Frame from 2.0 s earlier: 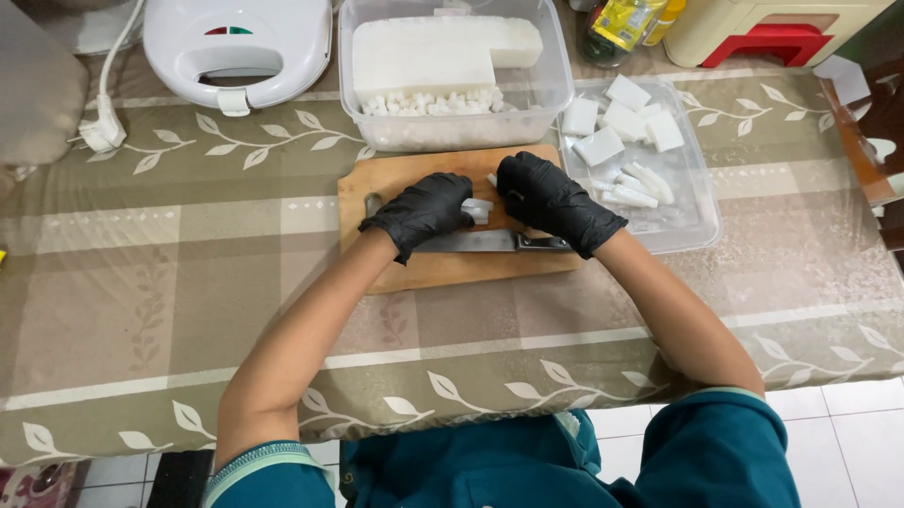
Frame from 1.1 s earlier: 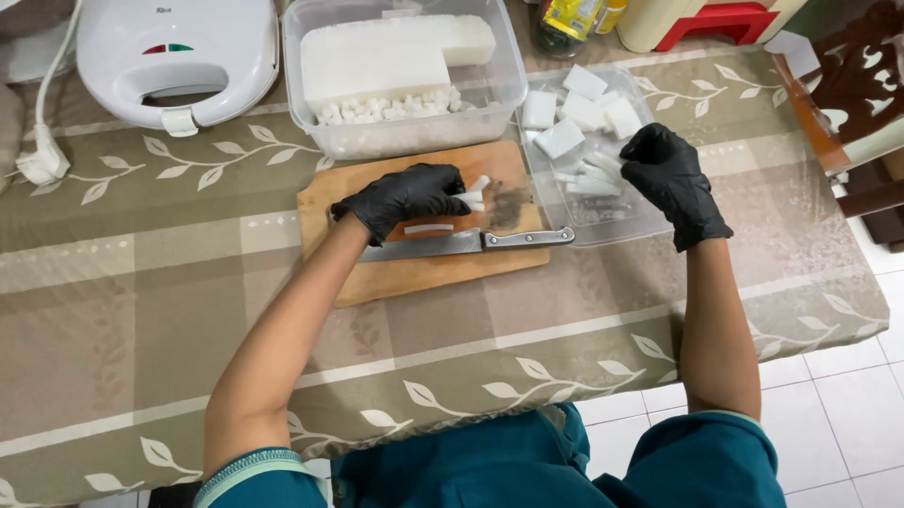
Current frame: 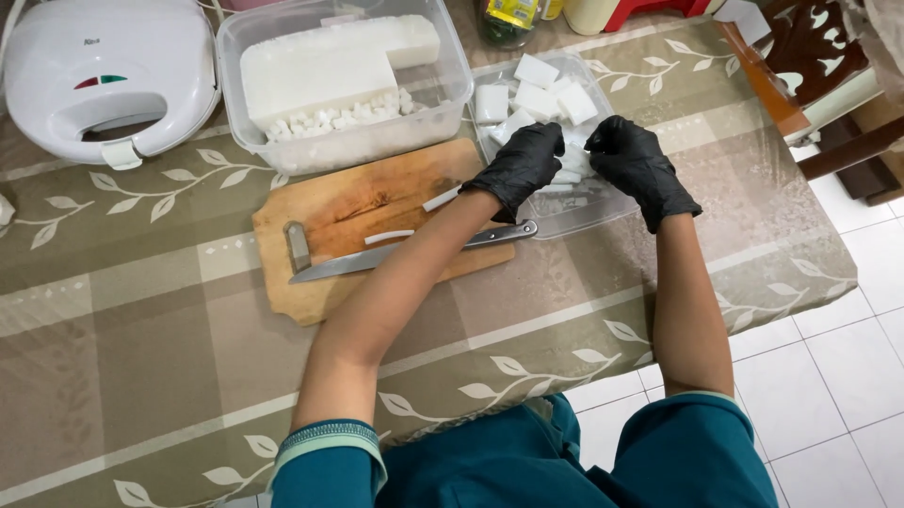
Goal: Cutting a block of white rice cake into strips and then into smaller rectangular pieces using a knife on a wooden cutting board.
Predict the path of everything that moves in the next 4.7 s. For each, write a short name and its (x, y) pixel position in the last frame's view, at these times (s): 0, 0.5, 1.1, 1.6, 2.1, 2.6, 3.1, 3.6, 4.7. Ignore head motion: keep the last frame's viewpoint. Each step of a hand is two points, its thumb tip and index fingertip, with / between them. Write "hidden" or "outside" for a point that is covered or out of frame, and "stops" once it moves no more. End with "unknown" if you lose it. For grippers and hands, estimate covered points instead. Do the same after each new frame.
thin white rice cake strip: (388, 236) (394, 235) (401, 235) (409, 223) (518, 186) (576, 201) stops
thin white rice cake strip: (442, 199) (442, 199) (439, 205) (451, 191) (556, 188) hidden hidden hidden hidden
left hand: (560, 164)/(559, 148) (459, 177)/(455, 161) (408, 238)/(394, 219) (416, 232)/(404, 216) (511, 193)/(502, 180) (563, 191)/(566, 162) (521, 148)/(509, 116) (521, 139)/(504, 115) (499, 147)/(492, 133)
right hand: (584, 160)/(590, 144) (548, 149)/(545, 122) (433, 218)/(412, 199) (448, 206)/(437, 185) (575, 183)/(569, 160) (581, 190)/(583, 173) (585, 152)/(587, 131) (549, 141)/(550, 120) (508, 147)/(512, 132)

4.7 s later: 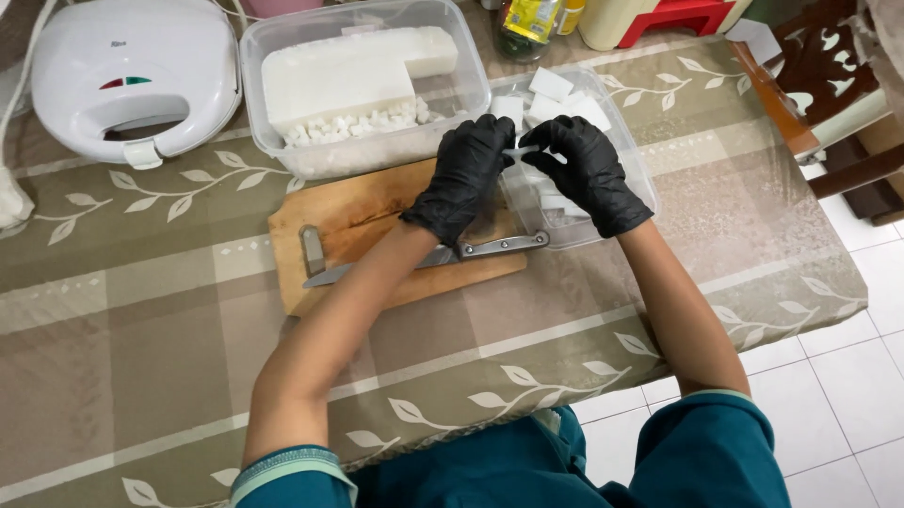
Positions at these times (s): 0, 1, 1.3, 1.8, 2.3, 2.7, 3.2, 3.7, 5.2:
kitchen knife with riveted handle: (434, 258) (434, 258) (425, 258) (435, 225) (438, 194) (443, 196) (442, 197) (433, 199) (444, 203)
white rice cake slab: (520, 151) (395, 224) stops
left hand: (513, 157)/(507, 143) (382, 243)/(375, 241) (387, 254)/(376, 241) (443, 300)/(425, 289) (449, 278)/(420, 230) stops
right hand: (523, 157)/(528, 142) (430, 244)/(425, 228) (456, 266)/(447, 245) (463, 232)/(447, 217) (461, 194)/(445, 188) (463, 193)/(451, 187) (462, 196)/(450, 190) (452, 195)/(443, 194) (466, 198)/(452, 195)

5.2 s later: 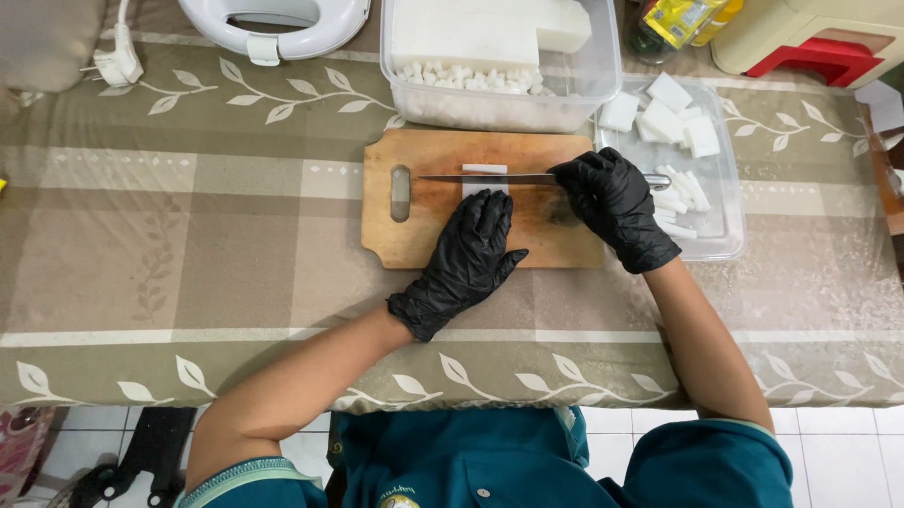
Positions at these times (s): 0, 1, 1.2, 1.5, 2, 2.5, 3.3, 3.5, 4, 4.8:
left hand: (524, 254)/(513, 204) (522, 257)/(512, 209) (523, 257)/(512, 209) (535, 267)/(527, 226) (528, 274)/(527, 221) stops

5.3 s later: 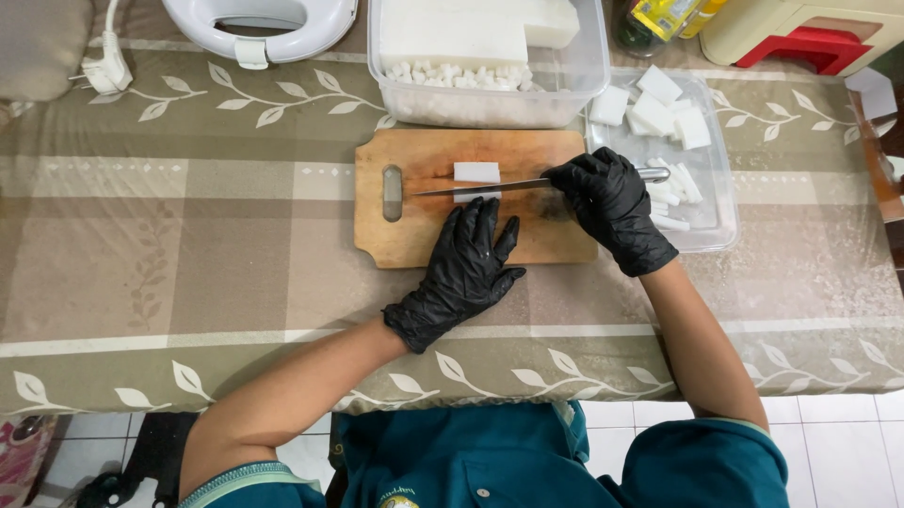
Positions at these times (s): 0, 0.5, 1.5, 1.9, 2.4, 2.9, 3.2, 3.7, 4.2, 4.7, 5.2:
kitchen knife with riveted handle: (535, 183) (523, 186) (610, 185) (533, 229) (517, 230) (513, 227) stops
white rice cake slab: (477, 181) (477, 181) (477, 181) (485, 182) (483, 184) (485, 187) (488, 187) (490, 186) (478, 169) (462, 152) (467, 156)
thin white rice cake strip: hidden hidden hidden hidden hidden hidden hidden (490, 196) (475, 199) (474, 198) (571, 176)
left hand: (521, 272)/(521, 218) (523, 272)/(521, 218) (473, 168)/(473, 134) (484, 205)/(486, 155) (485, 204)/(475, 161) (487, 207)/(475, 170) (495, 196)/(475, 169) (489, 204)/(477, 172) (480, 179)/(469, 151) (467, 167)/(459, 146) (469, 167)/(465, 155)
right hand: (567, 183)/(550, 176) (552, 188)/(538, 179) (643, 181)/(633, 178) (565, 224)/(556, 224) (544, 224)/(537, 220) (534, 222)/(532, 210) (533, 222)/(531, 210) (532, 215)/(529, 197) (495, 206)/(502, 191) (490, 200)/(490, 190) (591, 178)/(590, 159)

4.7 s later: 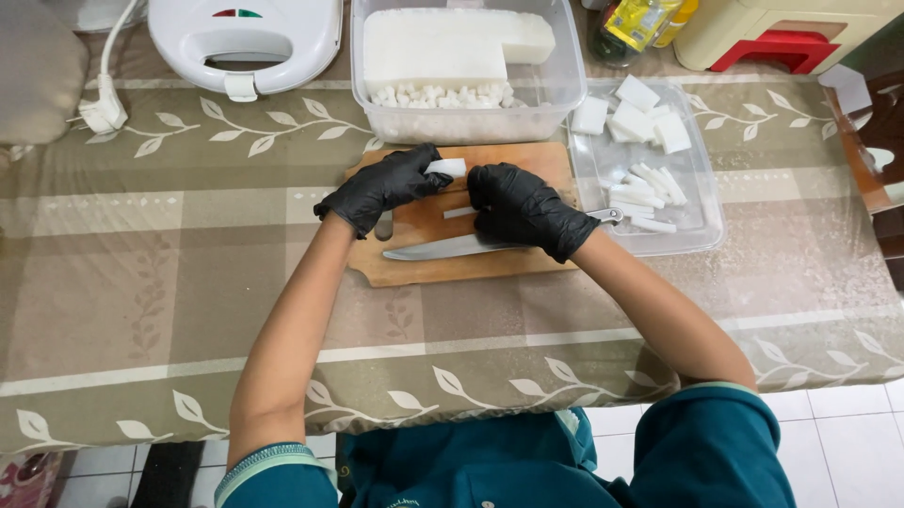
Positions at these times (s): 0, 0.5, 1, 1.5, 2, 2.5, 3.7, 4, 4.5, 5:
white rice cake slab: (446, 168) (451, 171) (514, 172) (618, 170) (629, 168) (622, 179) stops
thin white rice cake strip: (460, 212) (554, 184) (666, 169) (664, 167) hidden hidden hidden hidden hidden hidden
white rice cake slab: hidden hidden (682, 118) (682, 118) (682, 118) (682, 118) (682, 118) (718, 120) (702, 132) (675, 142)
left hand: (452, 181)/(444, 162) (453, 182)/(450, 171) (512, 187)/(510, 177) (620, 183)/(613, 173) (630, 177)/(620, 158) (610, 173)/(609, 160) (645, 157)/(658, 132) (653, 152)/(654, 125) (649, 151)/(652, 124) (627, 168)/(628, 127)
right hand: (477, 213)/(475, 203) (573, 186)/(571, 167) (677, 178)/(677, 159) (686, 180)/(681, 162) (680, 180)/(676, 163) (684, 179)/(681, 164) (667, 140)/(686, 120) (657, 140)/(680, 120) (672, 134)/(688, 131) (630, 162)/(636, 148)

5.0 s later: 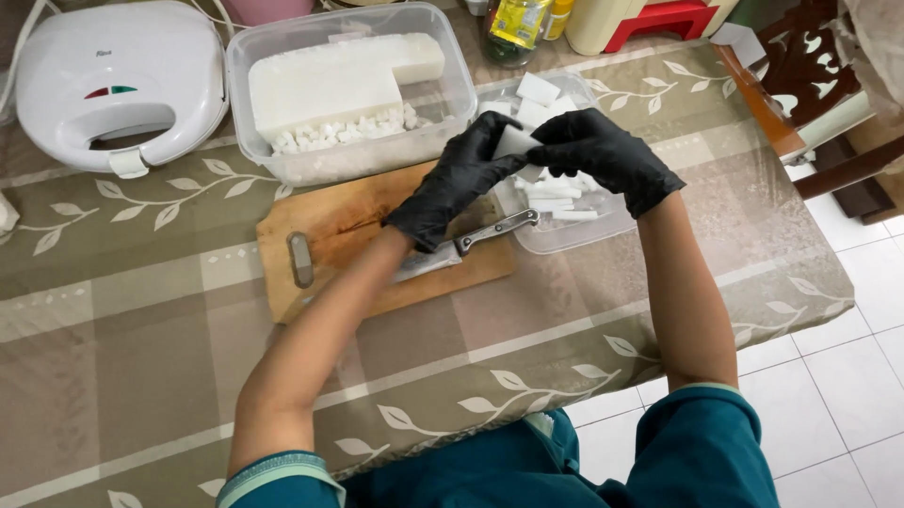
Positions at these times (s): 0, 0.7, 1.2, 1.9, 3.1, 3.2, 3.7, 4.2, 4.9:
kitchen knife with riveted handle: (432, 258) (432, 258) (432, 258) (432, 258) (431, 268) (433, 269) (446, 203) (455, 205) (452, 206)
white rice cake slab: (516, 144) (351, 224) (358, 243) (380, 238) (372, 240) stops
left hand: (533, 163)/(525, 123) (366, 219)/(359, 214) (367, 252)/(357, 234) (378, 263)/(364, 227) (339, 243)/(333, 224) (330, 240)/(327, 221) (388, 274)/(380, 254) (423, 287)/(405, 242) (426, 287)/(408, 241)
right hand: (527, 158)/(534, 142) (383, 219)/(375, 213) (399, 246)/(387, 234) (401, 219)/(393, 211) (433, 262)/(434, 252) (439, 263)/(436, 254) (454, 206)/(447, 197) (463, 206)/(453, 197) (463, 208)/(451, 201)

